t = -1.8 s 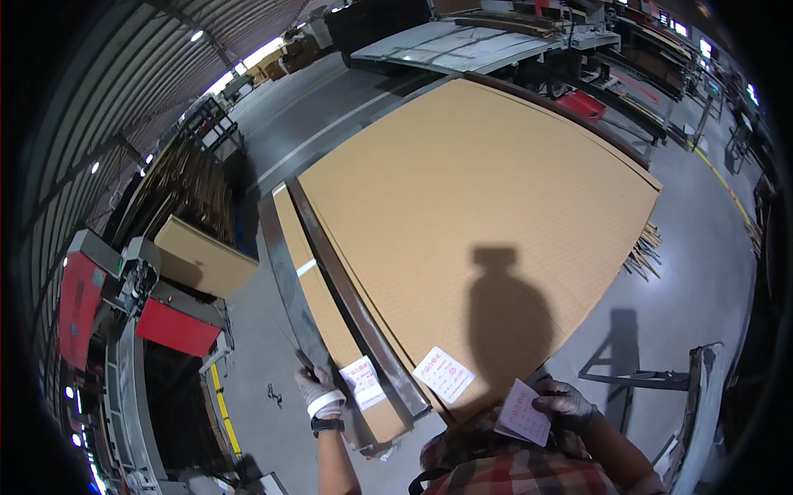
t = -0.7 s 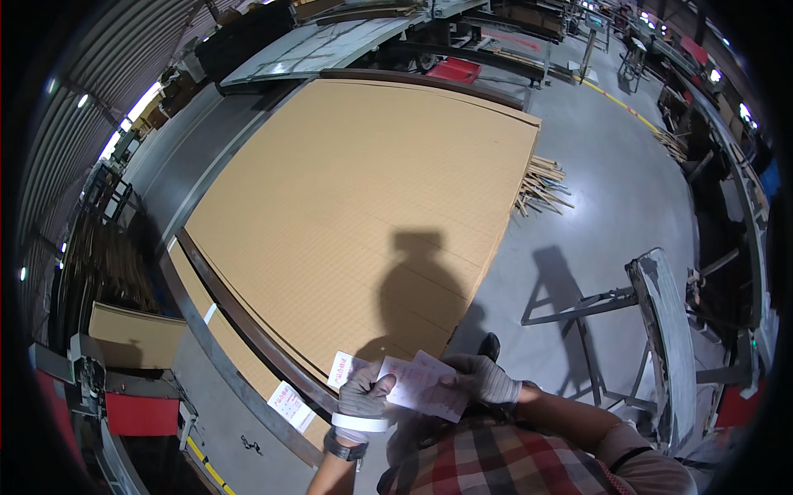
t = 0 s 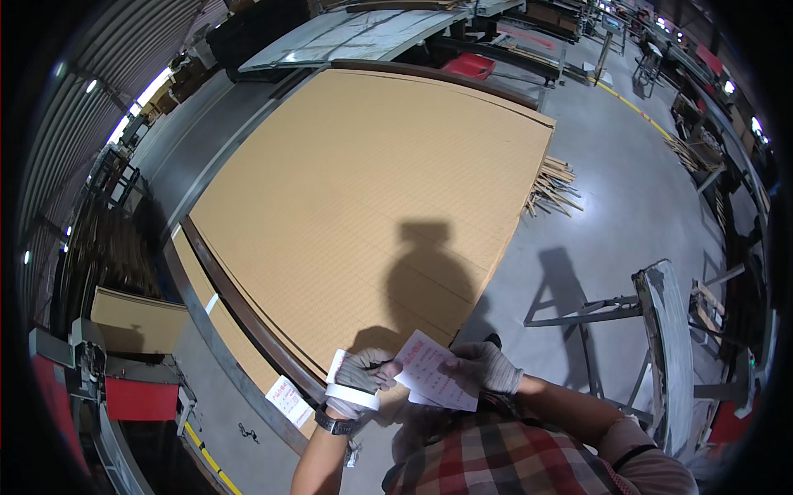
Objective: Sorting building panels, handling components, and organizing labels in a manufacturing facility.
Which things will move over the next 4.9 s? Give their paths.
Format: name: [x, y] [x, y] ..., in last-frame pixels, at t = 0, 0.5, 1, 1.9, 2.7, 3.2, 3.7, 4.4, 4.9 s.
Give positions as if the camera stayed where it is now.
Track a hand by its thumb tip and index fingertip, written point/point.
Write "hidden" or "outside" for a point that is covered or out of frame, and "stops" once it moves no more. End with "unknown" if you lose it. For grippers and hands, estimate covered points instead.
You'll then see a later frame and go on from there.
stack of red-printed paper labels: [436, 372] [469, 360] [458, 367] [475, 346] [484, 332] [502, 317] [516, 317] [507, 277] [520, 259]
red-printed paper label: hidden hidden hidden hidden [470, 311] [417, 285] stops
red-printed paper label: hidden hidden hidden hidden hidden hidden [476, 300] [428, 254] [428, 254]
left hand: [392, 365]/[391, 358] [358, 351]/[340, 343] [389, 332]/[399, 334] [461, 338]/[450, 326] [472, 324]/[459, 317] [484, 306]/[472, 287] [458, 289]/[453, 268] [478, 266]/[455, 248] [497, 253]/[481, 230]
right hand: [448, 365]/[441, 364] [482, 346]/[478, 351] [470, 358]/[465, 357] [478, 332]/[472, 332] [485, 316]/[475, 314] [495, 294]/[490, 302] [510, 293]/[500, 293] [523, 264]/[519, 270] [520, 245]/[513, 257]

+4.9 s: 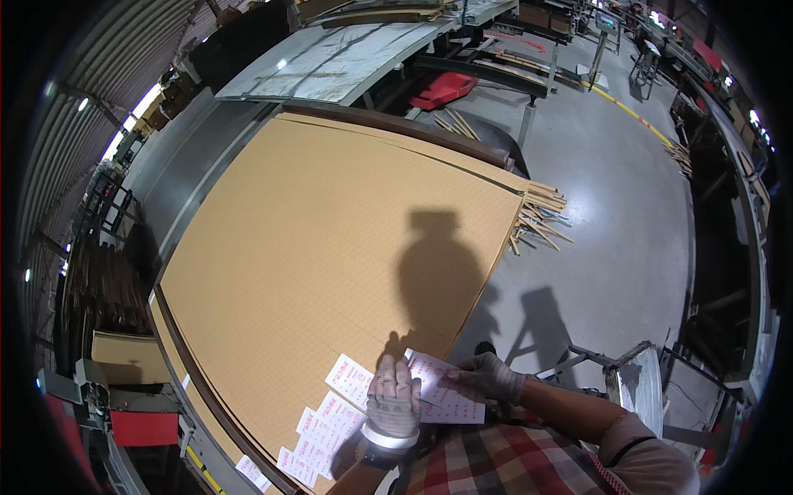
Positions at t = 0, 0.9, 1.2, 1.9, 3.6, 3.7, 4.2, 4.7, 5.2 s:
stack of red-printed paper labels: [446, 391] [472, 381] [479, 371] [490, 355] [502, 305] [502, 299] [500, 284] [474, 245] [496, 232]
red-printed paper label: [424, 371] [367, 349] [367, 349] [367, 349] hidden hidden hidden hidden hidden
red-printed paper label: hidden [443, 346] [455, 336] [477, 313] [407, 238] stops
red-printed paper label: hidden hidden hidden hidden [450, 257] [446, 252] [432, 235] [416, 216] [416, 216]
red-printed paper label: hidden hidden hidden hidden hidden hidden [464, 249] [420, 214] [420, 214]
red-printed paper label: hidden hidden hidden hidden hidden hidden hidden [467, 220] [436, 193]
left hand: [419, 384]/[401, 363] [432, 359]/[408, 341] [428, 351]/[417, 335] [474, 346]/[439, 320] [441, 266]/[429, 273] [436, 259]/[419, 263] [450, 247]/[437, 249] [463, 236]/[449, 225] [424, 194]/[408, 198]
right hand: [448, 375]/[444, 379] [462, 360]/[460, 360] [468, 347]/[461, 349] [483, 340]/[478, 347] [505, 296]/[498, 296] [507, 289]/[501, 291] [499, 268]/[496, 272] [481, 235]/[471, 238] [502, 223]/[495, 225]

